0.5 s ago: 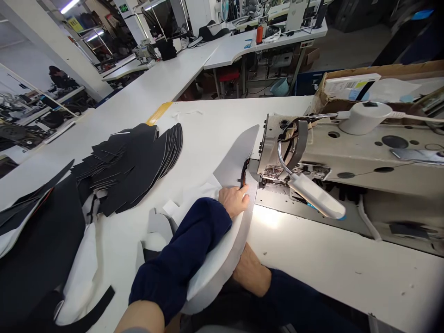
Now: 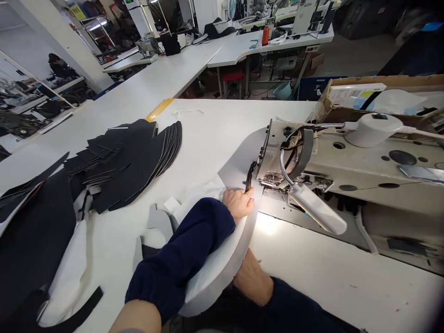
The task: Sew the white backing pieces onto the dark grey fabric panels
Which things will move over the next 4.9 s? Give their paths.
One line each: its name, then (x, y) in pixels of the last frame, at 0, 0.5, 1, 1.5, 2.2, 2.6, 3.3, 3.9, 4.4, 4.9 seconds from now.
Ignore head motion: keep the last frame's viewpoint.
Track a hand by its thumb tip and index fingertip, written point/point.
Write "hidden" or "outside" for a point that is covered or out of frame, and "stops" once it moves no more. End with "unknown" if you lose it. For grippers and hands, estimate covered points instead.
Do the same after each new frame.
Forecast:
grey fabric piece with white backing: (228, 239) (228, 239) (224, 244) (227, 239) (226, 207) (228, 199) (228, 184) (230, 181) (234, 172) (234, 169)
dark grey curved fabric panel: hidden hidden hidden hidden (243, 251) hidden hidden hidden (252, 217) (254, 214)
left hand: (252, 200)/(253, 189) (253, 201)/(254, 190) (249, 212)/(253, 200) (257, 211)/(256, 193) (246, 236)/(252, 221) (250, 228)/(255, 215) (251, 212)/(257, 203) (247, 220)/(255, 209) (252, 203)/(259, 193) (254, 204)/(259, 197)

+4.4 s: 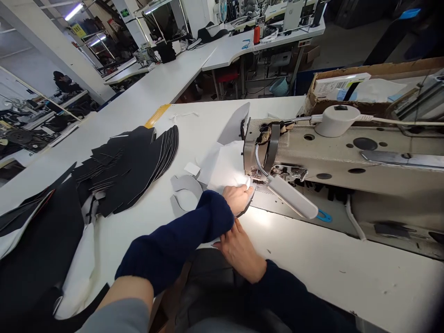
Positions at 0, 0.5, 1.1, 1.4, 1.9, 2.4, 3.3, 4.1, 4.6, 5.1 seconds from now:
grey fabric piece with white backing: (225, 169) (226, 167) (225, 166) (226, 164) (225, 163) (223, 159) (218, 162) stops
dark grey curved fabric panel: (244, 211) (246, 208) (246, 206) (240, 209) (224, 220) (223, 221) (230, 223) (234, 220) (234, 218) (230, 217)
left hand: (244, 198)/(251, 188) (246, 199)/(251, 193) (248, 198)/(247, 197) (250, 194)/(248, 196) (241, 197)/(246, 196) (246, 195)/(246, 195) (244, 197)/(248, 195) (242, 194)/(250, 195) (241, 199)/(247, 194) (243, 202)/(245, 203)
right hand: (214, 242)/(220, 228) (228, 234)/(229, 239) (228, 226)/(226, 220) (227, 223)/(223, 213) (216, 232)/(221, 214) (222, 227)/(230, 208) (231, 227)/(238, 208) (230, 230)/(235, 210) (228, 228)/(228, 211) (225, 228)/(229, 210)

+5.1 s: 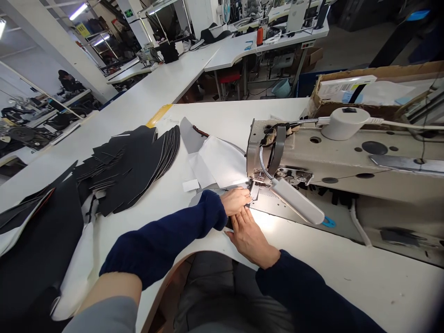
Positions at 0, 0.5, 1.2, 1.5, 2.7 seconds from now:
grey fabric piece with white backing: (219, 164) (220, 158) (220, 154) (219, 153) (211, 155)
dark grey curved fabric panel: (232, 219) (232, 214) (233, 206) (233, 203) (247, 199)
left hand: (245, 205)/(247, 205) (248, 198)/(247, 198) (247, 191)/(252, 188) (247, 190)/(252, 186) (240, 187)/(246, 189)
right hand: (226, 230)/(231, 212) (226, 220)/(230, 203) (229, 214)/(235, 196) (230, 212)/(236, 194) (250, 281)/(238, 260)

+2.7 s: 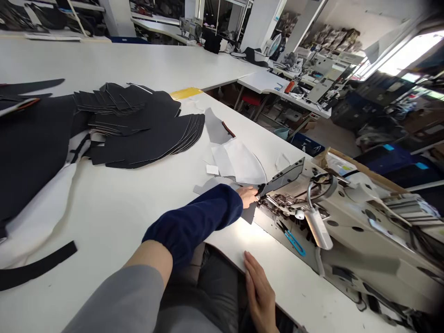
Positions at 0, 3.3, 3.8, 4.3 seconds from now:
dark grey curved fabric panel: hidden (190, 182) (179, 199) hidden
grey fabric piece with white backing: hidden outside outside (5, 148)
left hand: (248, 200)/(252, 203) (178, 209)/(180, 207) outside outside/(2, 154)

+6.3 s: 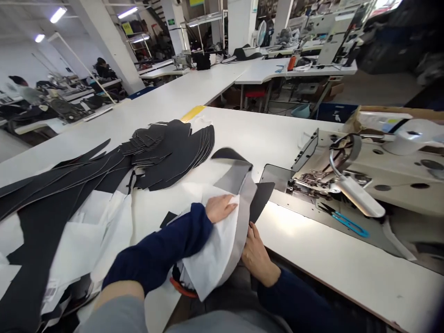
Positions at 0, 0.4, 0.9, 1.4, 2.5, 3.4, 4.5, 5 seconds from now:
dark grey curved fabric panel: (258, 202) (264, 198) (275, 205) (279, 204) hidden hidden hidden hidden
grey fabric piece with white backing: hidden (227, 230) (237, 230) (245, 229) (254, 232) (254, 218) (261, 200) (260, 186)
right hand: (236, 241)/(229, 232) (236, 234)/(232, 234) (248, 245)/(245, 248) (254, 245)/(250, 248) (270, 242)/(258, 240) (250, 264)/(247, 262) (254, 264)/(245, 252) (237, 257)/(246, 238)

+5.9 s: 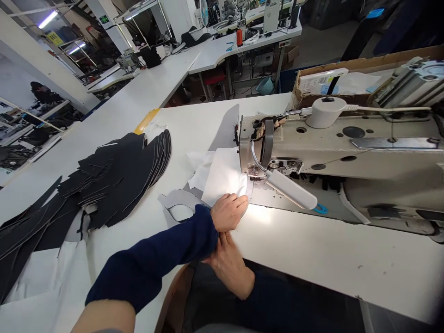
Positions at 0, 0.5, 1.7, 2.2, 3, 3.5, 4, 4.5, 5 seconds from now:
dark grey curved fabric panel: hidden (237, 215) (215, 226) (211, 225) (214, 231) (218, 229) (239, 227) (241, 224) (239, 223)
grey fabric piece with white backing: (223, 174) (223, 169) (222, 167) (222, 165) (221, 165) (220, 161) (213, 163) stops
left hand: (239, 213)/(248, 203) (243, 206)/(248, 199) (238, 206)/(247, 200) (223, 209)/(238, 204) (236, 202)/(233, 205) (238, 194)/(238, 195) (245, 191)/(243, 191) (241, 193)/(250, 184) (244, 188)/(247, 184)
right hand: (201, 258)/(207, 237) (224, 238)/(220, 224) (220, 234)/(224, 217) (224, 226)/(225, 212) (223, 227)/(228, 215) (230, 220)/(234, 205) (244, 211)/(245, 199) (239, 220)/(235, 211) (240, 218)/(231, 207)

